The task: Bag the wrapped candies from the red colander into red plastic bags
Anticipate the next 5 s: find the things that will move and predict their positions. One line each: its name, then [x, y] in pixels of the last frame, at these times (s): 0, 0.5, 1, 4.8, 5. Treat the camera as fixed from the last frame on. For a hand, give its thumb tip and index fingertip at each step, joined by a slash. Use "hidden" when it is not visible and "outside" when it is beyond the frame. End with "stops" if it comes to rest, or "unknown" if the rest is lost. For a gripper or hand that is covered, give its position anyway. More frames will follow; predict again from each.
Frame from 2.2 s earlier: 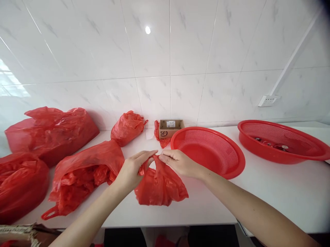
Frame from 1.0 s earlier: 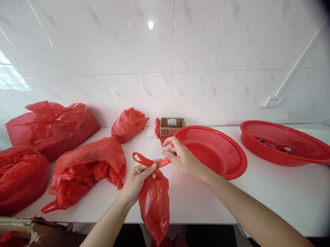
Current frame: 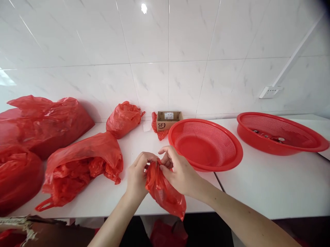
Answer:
small filled red plastic bag: [164, 189] [151, 192] [149, 213] hidden hidden
red plastic colander: [205, 144] [205, 144] [205, 144] [205, 144] [212, 141]
red plastic colander: [280, 134] [280, 134] [280, 134] [276, 121] [264, 110]
left hand: [154, 167]/[156, 167] [154, 168]/[155, 161] [152, 180]/[161, 179] [164, 157]/[165, 153] [182, 148]/[183, 144]
right hand: [162, 167]/[159, 157] [153, 165]/[151, 169] [166, 178]/[163, 182] [275, 135]/[292, 138] [278, 134]/[294, 131]

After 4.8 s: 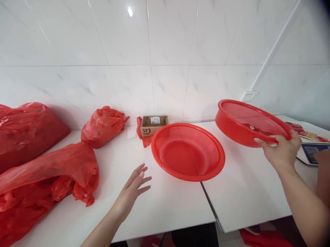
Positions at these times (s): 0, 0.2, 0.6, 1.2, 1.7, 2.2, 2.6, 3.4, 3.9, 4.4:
red plastic colander: [188, 152] [193, 149] [219, 142] [111, 158] stops
red plastic colander: [253, 124] [240, 115] [168, 162] [182, 155] [187, 158] stops
red plastic bag with long handles: hidden hidden hidden hidden hidden [30, 218] [32, 243] [55, 241] [70, 240] [70, 227]
large open red bag of spare bags: [44, 185] [44, 185] [44, 185] [44, 185] [44, 185] [44, 189] [47, 182] [33, 191] [28, 181] hidden
left hand: [142, 170]/[146, 164] [164, 157]/[166, 151] [173, 194]/[173, 185] unknown
right hand: [252, 138]/[267, 140] [254, 139]/[268, 136] [212, 178]/[217, 176] [195, 187]/[192, 180] [136, 231]/[129, 234] [86, 197]/[90, 179] [106, 173]/[104, 167] [93, 201]/[91, 200] [52, 191]/[53, 183] unknown

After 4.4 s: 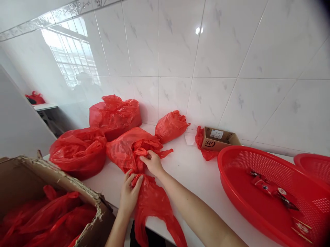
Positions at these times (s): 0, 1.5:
red plastic bag with long handles: [154, 204] [204, 208]
left hand: [142, 176]/[142, 180] [176, 185]/[169, 181]

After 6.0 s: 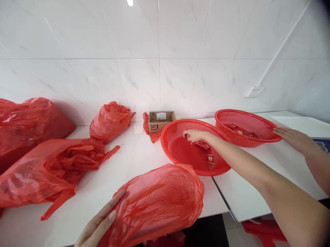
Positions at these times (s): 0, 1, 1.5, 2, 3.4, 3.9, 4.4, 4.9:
red plastic bag with long handles: hidden [158, 198] [159, 201] [155, 207] [146, 210] [126, 209] [136, 199] [143, 214]
first handful of red wrapped candies: [194, 142] [150, 192] [149, 194] [147, 198] [146, 202] hidden hidden hidden
second handful of red wrapped candies: [205, 146] [202, 149] [164, 182] [160, 197] [160, 205] hidden hidden hidden
right hand: [189, 141]/[184, 139] [199, 150]/[193, 146] [161, 178]/[154, 173] [194, 157]/[191, 145] [160, 192]/[155, 194] [191, 154]/[187, 158] [199, 141]/[183, 144] [131, 155]/[107, 151]

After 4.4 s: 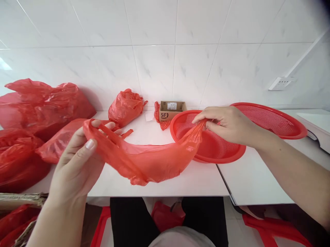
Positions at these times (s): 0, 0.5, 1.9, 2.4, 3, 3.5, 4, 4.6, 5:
red plastic bag with long handles: [150, 160] [155, 171] [149, 172] [146, 168] [146, 169] [148, 167] [150, 170] [151, 175] [155, 183]
left hand: [95, 136]/[99, 124] [162, 136]/[159, 143] [138, 144]/[146, 134] [135, 148]/[143, 136] [131, 154]/[138, 141] [129, 184]/[138, 188] [128, 161]/[141, 158] [143, 150]/[144, 163] [133, 153]/[138, 158]
right hand: [207, 124]/[191, 126] [147, 126]/[129, 119] [150, 142]/[154, 143] [149, 144]/[145, 146] [152, 131]/[143, 137] [158, 127]/[153, 133] [154, 127]/[149, 134] [142, 144]/[140, 131] [141, 175]/[135, 174]

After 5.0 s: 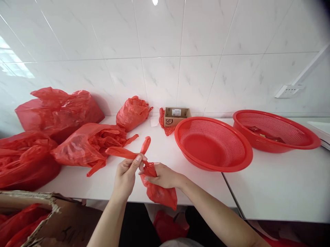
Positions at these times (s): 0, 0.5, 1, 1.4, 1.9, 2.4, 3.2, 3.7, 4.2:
red plastic bag with long handles: [160, 189] [155, 186] [155, 171] [148, 194] [150, 184] [148, 184] [159, 185] [154, 184] hidden
left hand: [140, 157]/[145, 162] [145, 156]/[152, 152] [145, 164]/[145, 165] [144, 160]/[139, 155] [147, 161]/[146, 155] [146, 165]/[151, 166] [150, 163]/[148, 163] [137, 163]/[137, 162] unknown
right hand: [147, 179]/[141, 178] [158, 139]/[151, 145] [161, 155]/[159, 156] [151, 168]/[150, 163] [152, 162]/[151, 162] [154, 167]/[153, 165] [157, 159]/[154, 160] [169, 162]/[165, 166] [161, 151]/[155, 147]

